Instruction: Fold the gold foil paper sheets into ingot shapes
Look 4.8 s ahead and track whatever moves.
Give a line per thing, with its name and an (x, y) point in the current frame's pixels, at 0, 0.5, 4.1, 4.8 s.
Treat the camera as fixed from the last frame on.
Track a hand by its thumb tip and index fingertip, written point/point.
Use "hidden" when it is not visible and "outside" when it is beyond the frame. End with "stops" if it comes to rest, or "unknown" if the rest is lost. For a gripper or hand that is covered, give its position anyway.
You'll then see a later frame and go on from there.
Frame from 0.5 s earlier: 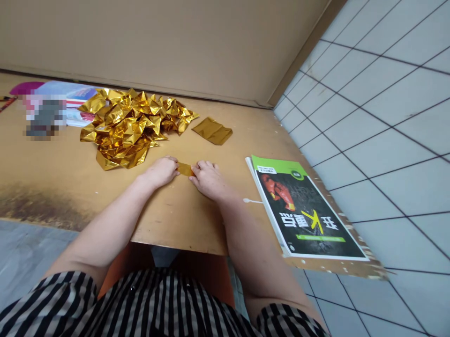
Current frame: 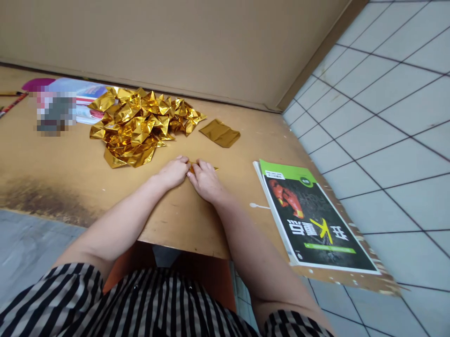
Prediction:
right hand: (186, 173)/(188, 166) (184, 174)/(189, 162) (191, 178)/(196, 157) (189, 176)/(194, 156)

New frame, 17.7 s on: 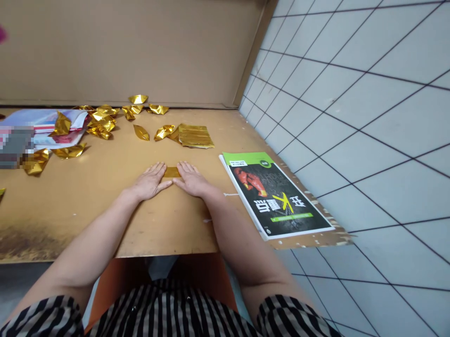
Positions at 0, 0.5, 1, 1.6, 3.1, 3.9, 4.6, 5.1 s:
gold foil paper folded into an ingot: (172, 172) (172, 172) (172, 172) (171, 173) (176, 163) stops
left hand: (171, 181)/(167, 167) (164, 174)/(168, 168) (164, 173)/(167, 169) (160, 172)/(164, 171) (165, 164)/(162, 164) stops
right hand: (170, 178)/(173, 165) (177, 168)/(172, 169) (178, 169)/(176, 167) (180, 172)/(178, 172) (188, 163)/(182, 165) (186, 161)/(183, 166) (189, 163)/(185, 156) (188, 163)/(183, 162)

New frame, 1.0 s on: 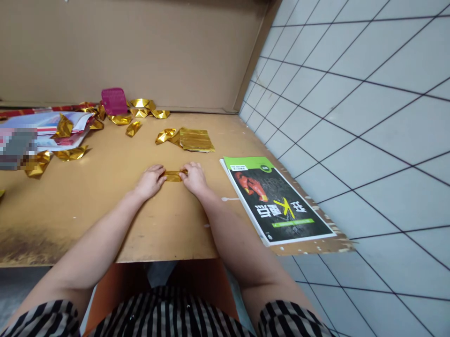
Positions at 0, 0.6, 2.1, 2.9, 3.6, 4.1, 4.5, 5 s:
gold foil paper folded into an ingot: (173, 176) (171, 177) (176, 167) (177, 168) stops
left hand: (165, 177)/(167, 172) (161, 175)/(164, 174) (165, 168)/(163, 167) stops
right hand: (179, 173)/(177, 171) (181, 175)/(179, 175) (188, 167)/(182, 168) (187, 164)/(183, 170) (189, 167)/(186, 160) (189, 167)/(183, 165) (187, 168)/(181, 167) (186, 169)/(180, 168)

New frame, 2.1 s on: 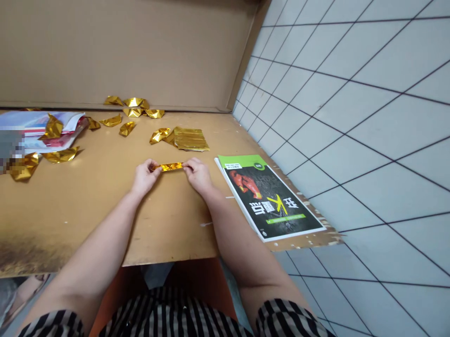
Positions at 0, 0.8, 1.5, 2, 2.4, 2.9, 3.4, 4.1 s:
right hand: (183, 166)/(177, 168) (182, 164)/(179, 169) (184, 166)/(181, 159) (184, 166)/(178, 165) (182, 167)/(176, 166) stops

